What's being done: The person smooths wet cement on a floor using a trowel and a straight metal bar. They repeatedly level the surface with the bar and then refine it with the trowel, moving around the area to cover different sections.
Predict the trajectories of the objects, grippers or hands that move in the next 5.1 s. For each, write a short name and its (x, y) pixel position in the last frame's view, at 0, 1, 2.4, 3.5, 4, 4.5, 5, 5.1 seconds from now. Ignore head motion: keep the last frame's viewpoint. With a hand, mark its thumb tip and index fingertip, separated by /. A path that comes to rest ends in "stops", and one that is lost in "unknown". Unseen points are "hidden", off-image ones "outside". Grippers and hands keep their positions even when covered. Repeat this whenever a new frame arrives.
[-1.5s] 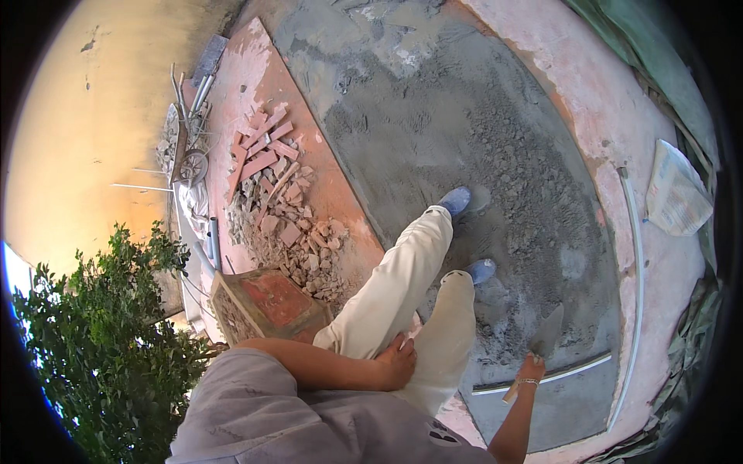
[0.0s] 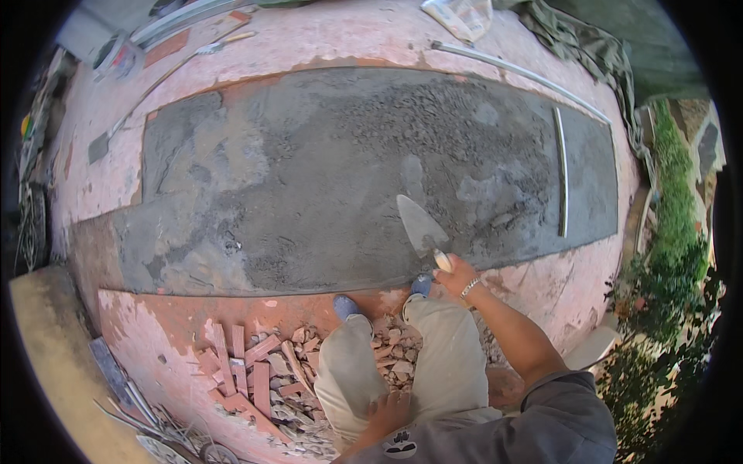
pointed steel trowel with pale handle: (426, 234) (509, 241) (435, 252) (391, 219) (438, 227) (473, 208) (507, 297) (493, 308)
left hand: (408, 407)/(406, 395) (407, 306)/(413, 295) (434, 314)/(445, 309) (440, 265)/(448, 252) (446, 258)/(450, 246) (451, 249)/(454, 236) (440, 243)/(440, 230) (438, 240)/(437, 227)
right hand: (437, 272)/(445, 261) (493, 253)/(498, 256) (423, 273)/(428, 273) (384, 248)/(385, 246) (428, 246)/(433, 245) (465, 235)/(469, 233) (491, 317)/(499, 319) (478, 323)/(484, 327)

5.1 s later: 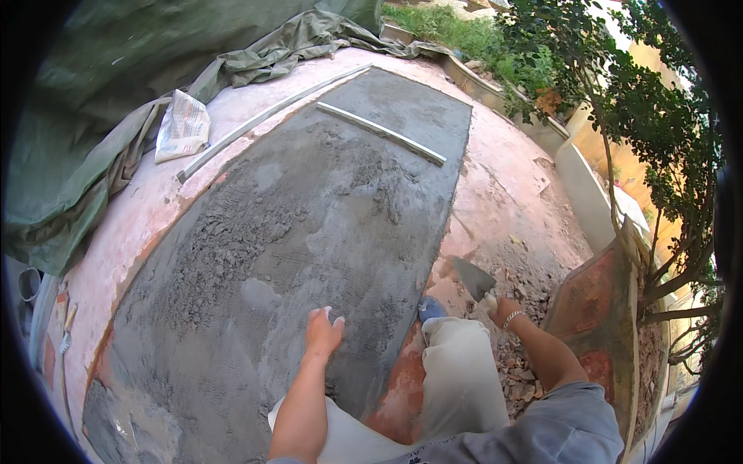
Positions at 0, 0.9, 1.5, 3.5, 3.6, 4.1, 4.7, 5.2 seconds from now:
pointed steel trowel with pale handle: (478, 284) (410, 166) (399, 183) (355, 215) (333, 246) (419, 168) (370, 220) (417, 191)
left hand: (341, 320)/(327, 311) (291, 327)/(282, 318) (311, 333)/(299, 332) (295, 350)/(284, 340) (296, 343)/(285, 332) (290, 339)/(276, 338) (290, 340)/(281, 328) (286, 343)/(277, 331)
right hand: (488, 313)/(498, 305) (420, 183)/(422, 182) (412, 201)/(414, 198) (373, 236)/(368, 225) (356, 265)/(349, 258) (419, 194)/(424, 184) (386, 245)/(383, 233) (419, 218)/(423, 204)

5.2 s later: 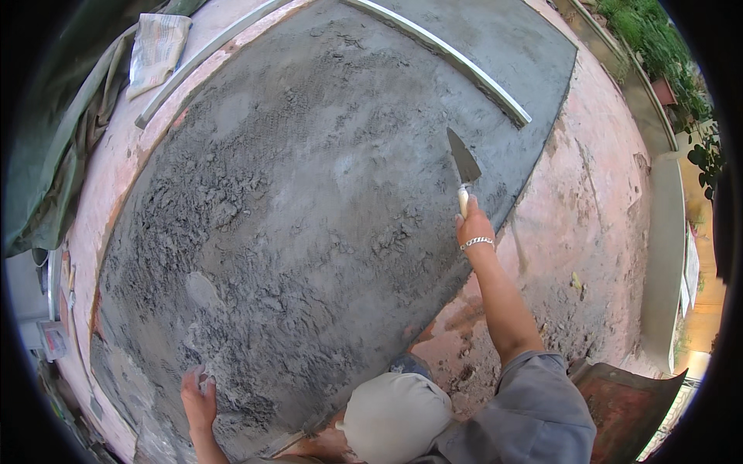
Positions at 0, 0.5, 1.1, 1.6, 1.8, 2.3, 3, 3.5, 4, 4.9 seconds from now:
pointed steel trowel with pale handle: (466, 169) (329, 304) (423, 96) (367, 120) (358, 132) (251, 253) (408, 76) (277, 128) (216, 245) (230, 337)
left hand: (209, 384)/(202, 368) (211, 382)/(203, 366) (207, 400)/(197, 385) (207, 399)/(196, 382) (210, 395)/(200, 378) (212, 393)/(202, 377) (208, 442)/(197, 434) (215, 444)/(198, 429) (273, 457)/(244, 430) outside
right hand: (453, 219)/(468, 196) (362, 347)/(358, 320) (426, 131)/(431, 123) (379, 163)/(381, 145) (369, 174)/(371, 154) (295, 269)/(285, 249) (406, 107)/(412, 98) (292, 166)/(292, 146) (246, 274)/(233, 250) (259, 367)/(260, 354)

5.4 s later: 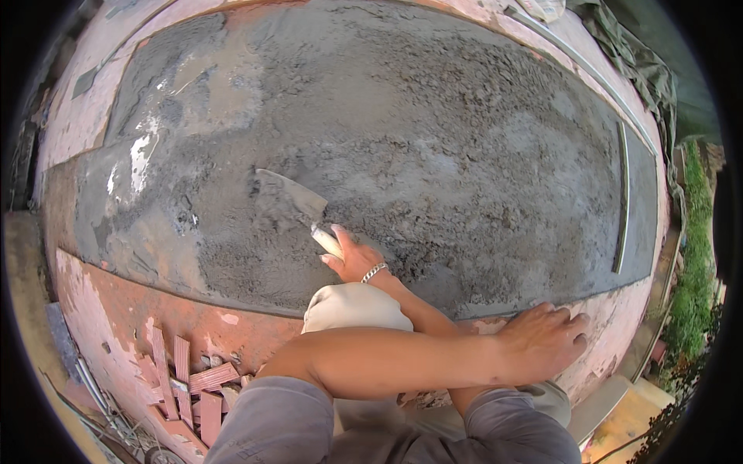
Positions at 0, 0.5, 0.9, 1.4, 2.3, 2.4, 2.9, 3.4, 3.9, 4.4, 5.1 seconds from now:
pointed steel trowel with pale handle: (306, 209) (500, 237) (400, 270) (423, 201) (524, 237) (528, 240) (414, 281) (493, 293) (407, 288) (484, 283) (470, 273)
left hand: (561, 358)/(565, 345) (535, 379)/(542, 365) (536, 388)/(540, 373) (534, 373)/(537, 359) (512, 381)/(528, 367) (513, 383)/(528, 369) (516, 396)/(527, 385) (521, 400)/(525, 392) (525, 397)/(524, 392) (524, 391)/(525, 385) (521, 393)/(521, 384)
right hand: (334, 256)/(349, 237) (481, 267)/(493, 267) (381, 305)/(394, 302) (394, 252)/(409, 250) (498, 261)/(508, 264) (503, 265)/(514, 267) (432, 319)/(438, 312) (465, 320)/(476, 321) (408, 329)/(419, 329) (479, 315)/(483, 319) (458, 299)/(448, 306)

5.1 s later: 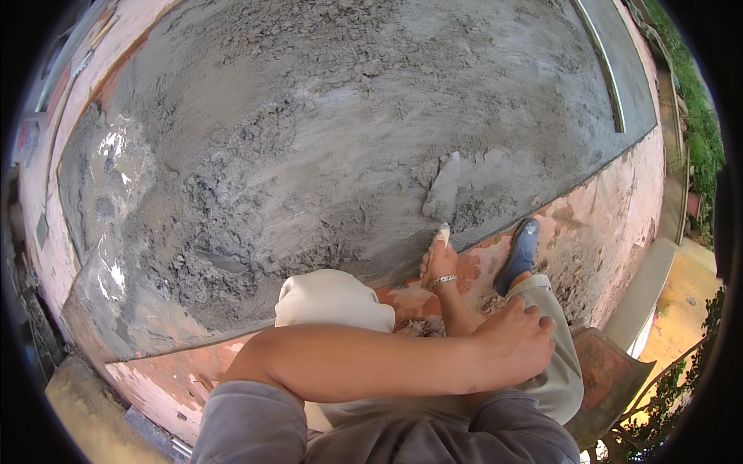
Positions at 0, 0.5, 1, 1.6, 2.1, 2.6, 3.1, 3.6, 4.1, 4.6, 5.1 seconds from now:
pointed steel trowel with pale handle: (441, 200) (323, 228) (505, 144) (389, 89) (483, 93) (442, 117) (264, 167) (250, 208) (254, 99) (279, 183) (241, 268)
left hand: (527, 356)/(526, 343) (528, 353)/(529, 341) (547, 328)/(564, 304) (571, 310)/(606, 287) (574, 296)/(611, 267) (577, 312)/(610, 285) (541, 383)/(588, 362) (555, 404)/(576, 370) (197, 284)/(161, 266) (252, 355)/(225, 349) (247, 355)/(225, 348)
right hand: (438, 234)/(431, 246) (355, 257)/(371, 251) (501, 170)/(502, 183) (405, 127)/(420, 127) (486, 120)/(493, 131) (446, 142)/(438, 157) (269, 189)/(282, 199) (289, 232)/(303, 214) (312, 171)/(321, 156) (302, 229)/(315, 216) (261, 301)/(271, 288)

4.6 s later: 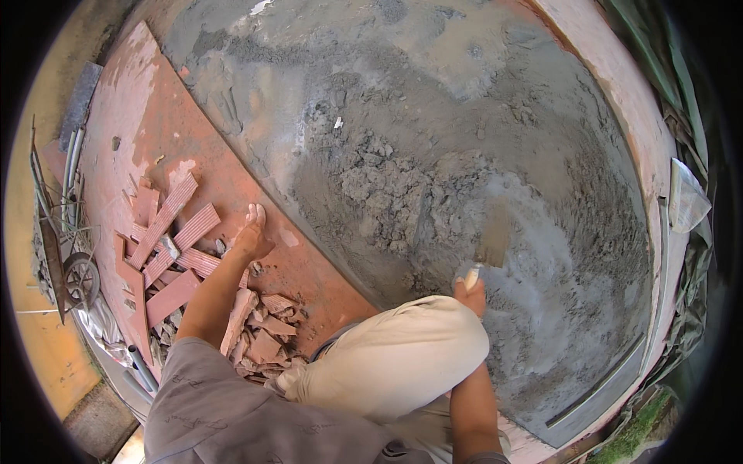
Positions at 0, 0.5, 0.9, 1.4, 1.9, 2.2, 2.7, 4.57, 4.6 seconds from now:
pointed steel trowel with pale handle: (490, 247) (401, 228) (308, 164) (305, 174) (306, 181) (305, 184) (344, 242) (465, 187) (457, 183)
right hand: (459, 279)/(469, 283) (375, 261)/(388, 263) (307, 205)/(324, 193) (321, 195)/(341, 195) (319, 197)/(342, 196) (322, 201)/(341, 201) (367, 264)/(385, 259) (445, 211)/(462, 213) (437, 209)/(455, 211)

